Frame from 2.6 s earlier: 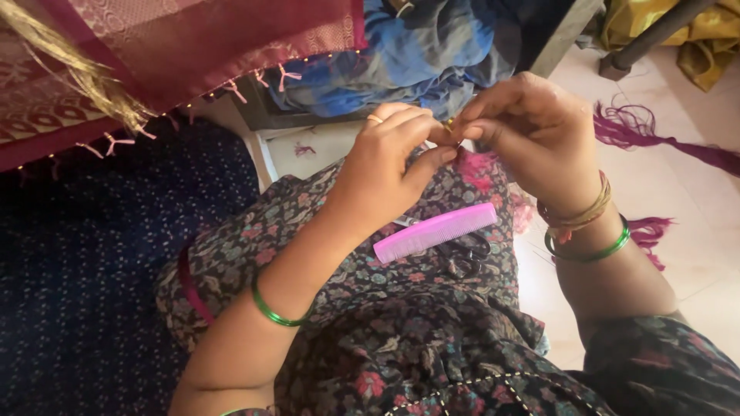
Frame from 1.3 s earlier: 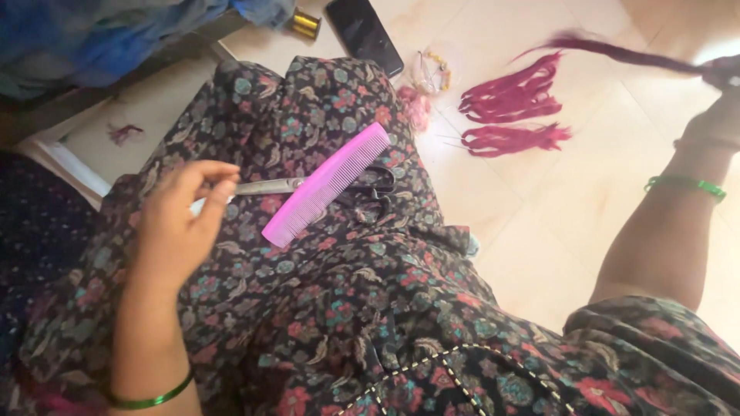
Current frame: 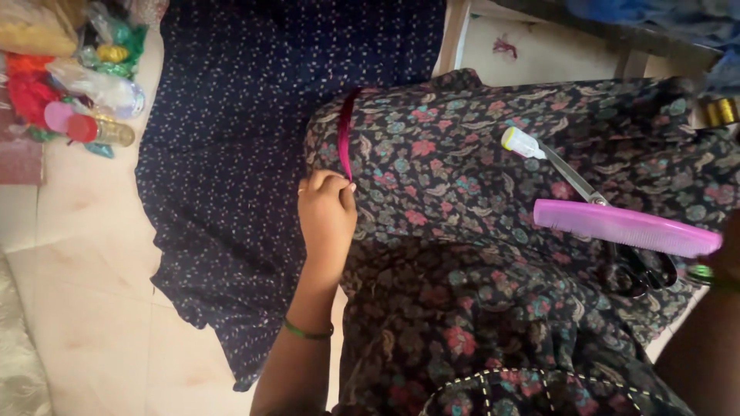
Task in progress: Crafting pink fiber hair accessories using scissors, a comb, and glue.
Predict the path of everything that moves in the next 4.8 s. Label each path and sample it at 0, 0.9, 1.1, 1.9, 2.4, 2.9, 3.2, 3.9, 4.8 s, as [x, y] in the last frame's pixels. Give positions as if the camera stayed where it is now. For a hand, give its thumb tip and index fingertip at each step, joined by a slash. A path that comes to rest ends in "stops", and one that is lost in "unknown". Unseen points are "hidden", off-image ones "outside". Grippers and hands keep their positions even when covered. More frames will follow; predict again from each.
magenta thread bundle: [346, 139] [617, 214] [646, 212] [659, 216] [662, 216] [653, 224] [646, 221] [516, 184] [419, 187]
pink plastic comb: [627, 226] [627, 226] [627, 226] [604, 257] [652, 241] outside outside [566, 230] [566, 230]
left hand: [351, 184]/[344, 187] [535, 206]/[537, 197] [563, 190]/[555, 186] [575, 198]/[563, 196] [572, 204]/[562, 202] [559, 215]/[551, 212] [551, 210]/[542, 208] [492, 169]/[485, 163] [596, 212]/[603, 185]

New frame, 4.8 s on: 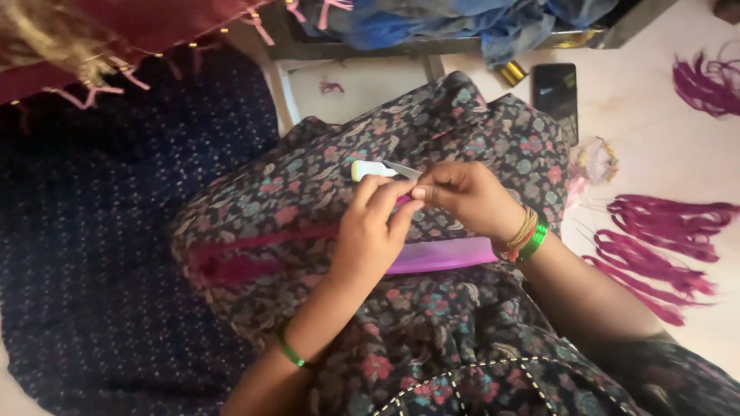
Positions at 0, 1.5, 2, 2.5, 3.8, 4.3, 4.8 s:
magenta thread bundle: [283, 240] [258, 257] [252, 256] [249, 256] [261, 244] [254, 241] [250, 247]
black-handled metal scissors: [407, 172] [460, 213] [470, 191] [441, 196] [478, 181] stops
left hand: [418, 204]/[412, 182] [382, 147]/[388, 149] [374, 136]/[378, 140] [370, 132]/[380, 140] [377, 139]/[380, 145] [376, 140]/[379, 146] [372, 148]/[377, 154]
right hand: [419, 192]/[415, 194] [486, 278]/[480, 260] [477, 258]/[481, 244] [462, 262]/[462, 245] [611, 153]/[616, 151] [601, 153]/[605, 151] [625, 152]/[627, 152]

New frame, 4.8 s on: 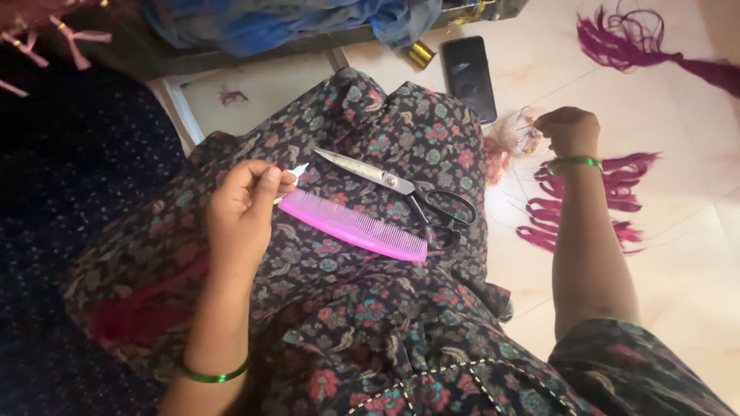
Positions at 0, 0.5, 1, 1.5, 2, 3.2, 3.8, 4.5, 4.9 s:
magenta thread bundle: [148, 309] [142, 313] [132, 317] [327, 275] [332, 306] [318, 260] [323, 256] [333, 255] [335, 238]
thin wire needle: [532, 122] [516, 117] [472, 144] [471, 145] [417, 206] [320, 223] [322, 224] [320, 226] [328, 209]
left hand: [274, 169]/[283, 174] [277, 172]/[286, 176] [274, 178]/[282, 179] [544, 263]/[550, 261] [352, 270]/[359, 260] [305, 221]/[304, 219] [311, 223]/[312, 220] [334, 235]/[331, 222] [325, 232]/[325, 225]
right hand: [539, 122]/[541, 121] [529, 109]/[527, 102] [479, 146]/[478, 141] [478, 129]/[479, 121] [421, 174]/[419, 160] [335, 238]/[333, 225] [339, 237]/[333, 224] [339, 220]/[330, 215] [337, 204]/[319, 184]

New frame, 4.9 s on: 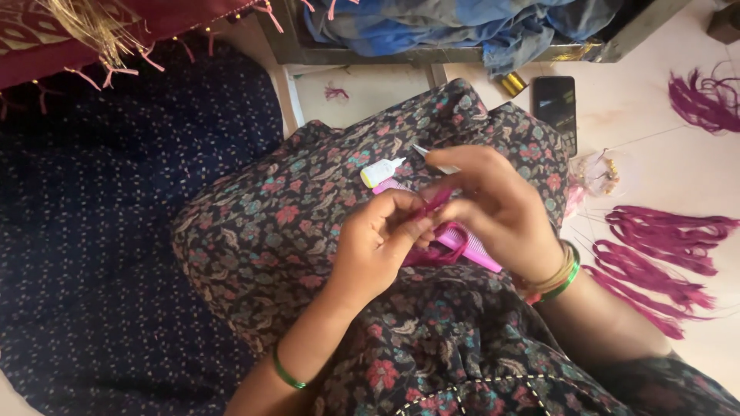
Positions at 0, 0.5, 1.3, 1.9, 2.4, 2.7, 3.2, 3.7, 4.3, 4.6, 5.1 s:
magenta thread bundle: [437, 225] [509, 162] [402, 183] [526, 212] outside [731, 287] hidden hidden hidden hidden hidden
black-handled metal scissors: [425, 154] [425, 154] [425, 154] [425, 154] [425, 154] [425, 154] [425, 154] [425, 154] [425, 154] [425, 154] [487, 194]
small clear plastic bag: hidden hidden hidden hidden [622, 192] [622, 192] [619, 183] [527, 176] [403, 219] [408, 226] [378, 183]
light pink fiber skein: hidden hidden hidden hidden [621, 194] [621, 194] [616, 183] [519, 169] [393, 215] [394, 223] [362, 188]
left hand: [423, 220]/[424, 214] [419, 243]/[418, 239] [391, 184]/[399, 191] [449, 246]/[444, 258] [426, 212]/[424, 230] [432, 213]/[429, 225] [446, 217]/[441, 224] [468, 229]/[461, 192] [405, 223]/[387, 180] [399, 232]/[384, 181] [366, 210]/[349, 167]
right hand: [453, 193]/[440, 172] [599, 73]/[605, 72] [416, 227]/[417, 222] outside/[728, 120] outside [717, 277]/[707, 267] [584, 210]/[586, 202] [532, 195]/[539, 183] [460, 203]/[467, 168] [476, 183]/[484, 160] [518, 248]/[515, 216]

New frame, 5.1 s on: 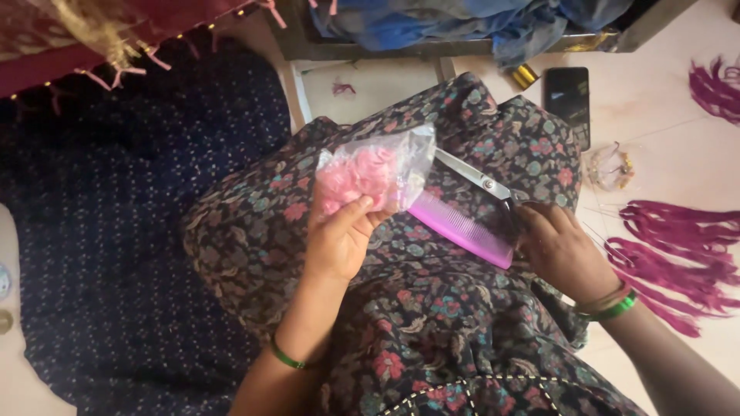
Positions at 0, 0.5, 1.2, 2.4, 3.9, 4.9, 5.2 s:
black-handled metal scissors: [490, 185] [503, 226] [445, 214] [434, 209] [422, 202] [419, 203] [457, 185]
small clear plastic bag: [376, 173] [351, 136] [343, 131] [352, 143] [356, 159] [348, 163] [324, 173]
light pink fiber skein: [360, 179] [334, 150] [329, 152] [335, 165] [343, 175] [337, 178] [323, 178]
left hand: [368, 202]/[351, 159] [362, 169]/[343, 132] [364, 166]/[330, 132] [370, 182]/[335, 146] [361, 200]/[338, 158] [365, 203]/[348, 164] [351, 205]/[324, 156]
right hand: [523, 239]/[520, 207] [523, 292]/[520, 279] [463, 287]/[464, 268] [456, 285]/[451, 261] [444, 275]/[434, 248] [434, 272]/[430, 253] [463, 247]/[476, 223]

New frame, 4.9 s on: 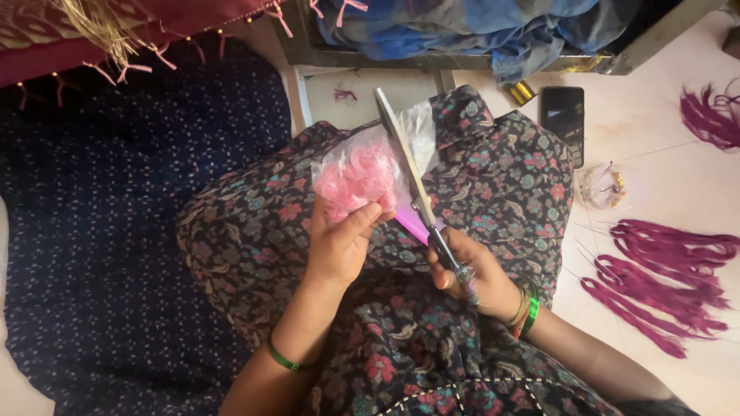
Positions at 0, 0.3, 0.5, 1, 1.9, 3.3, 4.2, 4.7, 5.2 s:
black-handled metal scissors: [425, 210] [463, 194] [497, 194] [501, 211] stops
small clear plastic bag: [368, 165] [349, 172] [352, 174] [377, 205] [283, 190] [443, 252] [404, 136] hidden hidden
light pink fiber skein: [356, 179] [347, 177] [351, 175] [373, 205] [410, 169] [251, 317] [264, 220] [325, 216] [327, 214]
left hand: [372, 207]/[357, 168] [359, 208]/[335, 158] [353, 202]/[332, 158] [351, 206]/[364, 180] [252, 189]/[269, 175] [302, 289]/[322, 275] [294, 235]/[278, 219] [292, 204]/[318, 198] [316, 216]/[336, 210]
right hand: [437, 279]/[433, 260] [466, 256]/[480, 233] [509, 247]/[524, 224] [438, 218]/[434, 197] [557, 120]/[516, 120] unknown

